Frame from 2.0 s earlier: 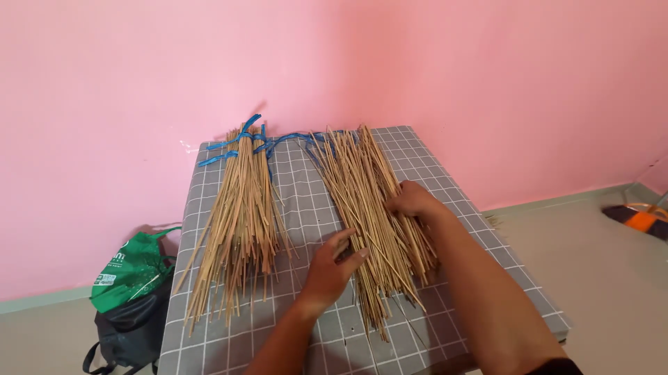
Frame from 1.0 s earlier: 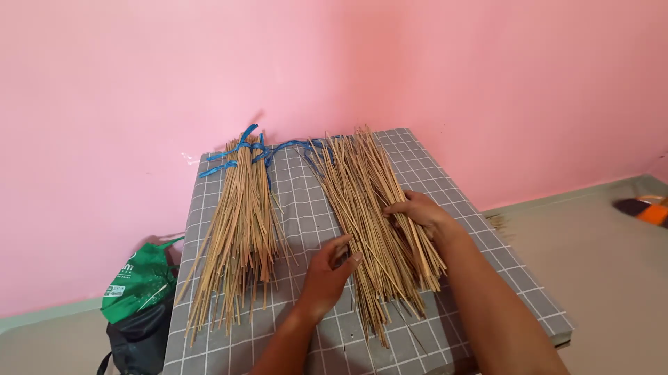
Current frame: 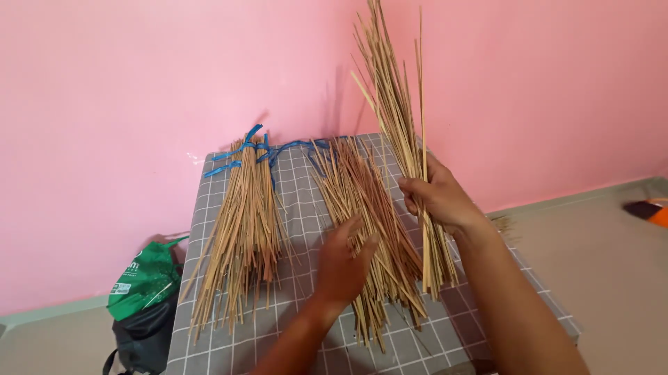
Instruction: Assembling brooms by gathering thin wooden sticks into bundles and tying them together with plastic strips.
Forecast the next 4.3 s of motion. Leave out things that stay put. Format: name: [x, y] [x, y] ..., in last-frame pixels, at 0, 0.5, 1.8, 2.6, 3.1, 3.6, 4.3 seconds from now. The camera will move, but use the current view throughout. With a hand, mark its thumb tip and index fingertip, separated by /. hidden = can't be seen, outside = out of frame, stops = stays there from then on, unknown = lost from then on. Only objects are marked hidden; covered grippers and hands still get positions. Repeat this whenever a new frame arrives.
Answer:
large bundle of thin wooden sticks: [409, 154] [412, 136] [339, 146] [346, 149] [305, 164] [365, 159] [326, 172]
left hand: [376, 235]/[361, 215] [389, 210]/[395, 197] [335, 282]/[337, 256] [341, 284]/[342, 275] [340, 288]/[344, 274] [345, 284]/[332, 297] [332, 273]/[335, 275]
right hand: [399, 181]/[403, 169] [396, 174]/[400, 171] [278, 260]/[282, 233] [296, 249]/[301, 256] [279, 257]/[293, 260] [285, 239]/[297, 220] [384, 197]/[393, 210]

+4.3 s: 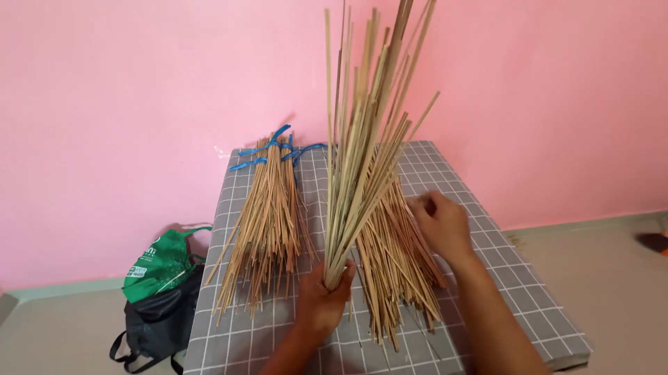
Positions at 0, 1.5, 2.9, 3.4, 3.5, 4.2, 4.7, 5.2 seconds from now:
large bundle of thin wooden sticks: [355, 172] [380, 159] [391, 141] [379, 154] [380, 153] [305, 158] [341, 158] [341, 156]
left hand: [353, 268]/[355, 271] [389, 263]/[393, 268] [367, 272]/[361, 266] [350, 264]/[352, 248] [355, 265]/[357, 262] [347, 247]/[354, 243] [367, 251]/[370, 253] [367, 253]/[370, 253]
right hand: [409, 199]/[416, 213] [381, 234]/[384, 237] [327, 216]/[325, 204] [316, 230]/[329, 192] [316, 230]/[325, 195] [395, 195]/[394, 196] [396, 232]/[410, 235] [412, 225]/[413, 229]

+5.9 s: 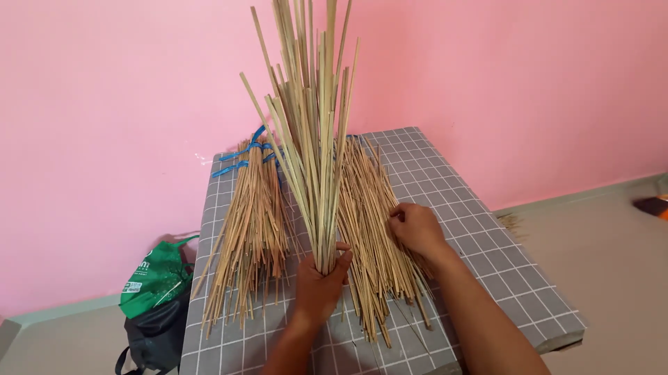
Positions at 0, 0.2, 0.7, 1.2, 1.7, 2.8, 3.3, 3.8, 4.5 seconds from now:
large bundle of thin wooden sticks: [316, 161] [315, 161] [318, 160] [322, 157] [322, 157] [337, 162] [323, 160] [283, 166] [295, 160]
single thin wooden stick: hidden hidden hidden hidden [409, 193] [394, 133] hidden hidden hidden
left hand: [349, 254]/[350, 252] [348, 254]/[350, 252] [348, 253]/[350, 253] [349, 254]/[350, 256] [349, 254]/[351, 255] [354, 258]/[356, 265] [344, 251]/[344, 256] [338, 251]/[339, 249] [334, 252]/[342, 249]
right hand: [395, 220]/[391, 217] [398, 216]/[390, 215] [390, 222]/[391, 218] [389, 226]/[391, 210] [408, 204]/[406, 191] [354, 239]/[345, 233] [364, 233]/[365, 234] [413, 217]/[408, 221] [407, 318]/[422, 306]

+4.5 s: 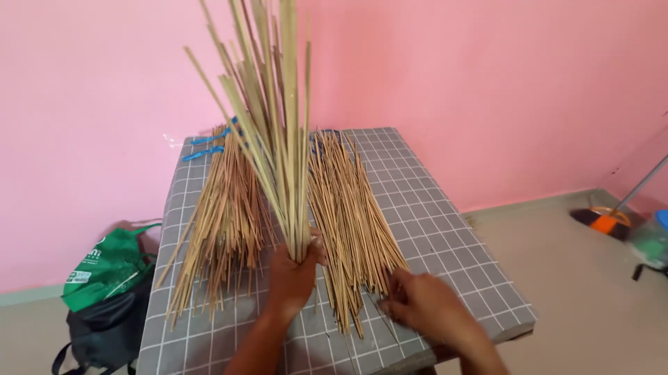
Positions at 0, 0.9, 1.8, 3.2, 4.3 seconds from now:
large bundle of thin wooden sticks: [282, 146] [263, 150] [250, 157] [259, 157] [261, 165]
left hand: [316, 241]/[323, 239] [325, 244]/[332, 238] [316, 242]/[320, 233] [322, 250]/[325, 245] [323, 255]/[330, 234]
right hand: [384, 307]/[398, 296] [342, 266]/[341, 260] [378, 281]/[380, 261] [368, 302]/[364, 277] [339, 290]/[331, 281]

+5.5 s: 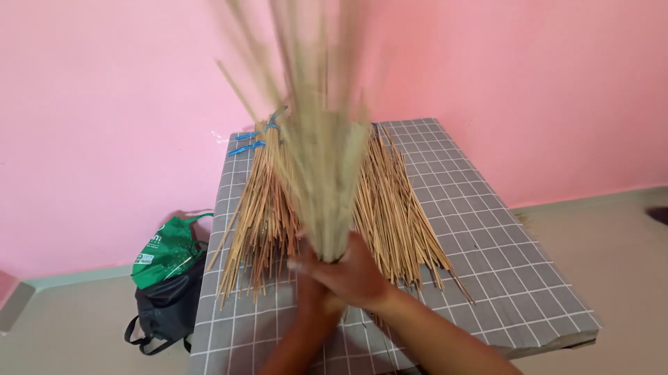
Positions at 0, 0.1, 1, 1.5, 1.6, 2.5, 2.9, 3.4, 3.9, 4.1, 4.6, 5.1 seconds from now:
large bundle of thin wooden sticks: [324, 161] [296, 164] [275, 165] [300, 159] [300, 158] [325, 161] [325, 160] [325, 163] [330, 162] [328, 160] [330, 160] [326, 157]
small handful of wooden sticks: hidden hidden hidden hidden hidden [423, 208] [431, 205] [447, 198] [441, 193] [439, 192] [453, 186] [469, 147]
left hand: [349, 266]/[345, 246] [345, 272]/[348, 264] [332, 255]/[332, 251] [343, 258]/[341, 256] [343, 258]/[341, 253] [349, 260]/[347, 257] stops
right hand: [293, 263]/[313, 265] [327, 257]/[329, 205] [366, 275]/[366, 259] [418, 206]/[424, 204] [418, 211]/[419, 208] [418, 225]/[424, 221] [426, 217]/[435, 213] [449, 211]/[446, 217] [445, 210]/[438, 208] [442, 209]/[436, 204] [455, 196]/[455, 174] [441, 183]/[432, 170]

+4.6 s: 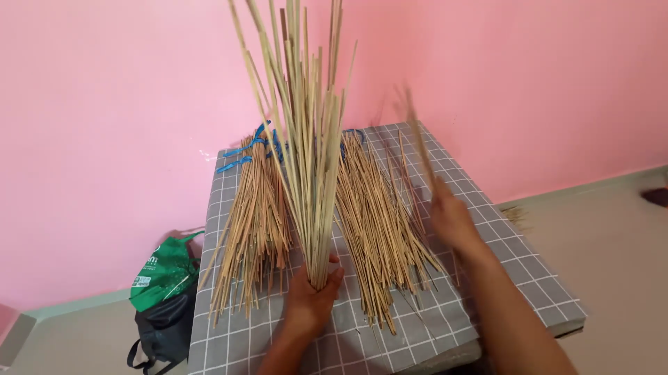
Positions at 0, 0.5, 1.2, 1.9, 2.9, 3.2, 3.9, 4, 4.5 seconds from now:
large bundle of thin wooden sticks: [313, 172] [308, 170] [325, 168] [315, 170] [352, 181] [354, 172] [349, 173] [350, 170] [429, 172]
small handful of wooden sticks: [435, 187] [440, 152] [368, 165] hidden hidden hidden hidden hidden hidden
left hand: [340, 271]/[338, 265] [338, 269]/[336, 267] [337, 281]/[341, 281] [340, 288]/[340, 282] [356, 292]/[349, 266] [352, 286]/[353, 264] [354, 291]/[352, 261] [360, 294]/[352, 265] [393, 330]/[393, 297]
right hand: [438, 198]/[437, 176] [416, 188]/[408, 176] [340, 247]/[334, 228] [332, 248]/[321, 227] [299, 271]/[305, 272] [303, 268]/[310, 242] [309, 275]/[313, 253] [309, 276]/[320, 242] [355, 249]/[373, 238]

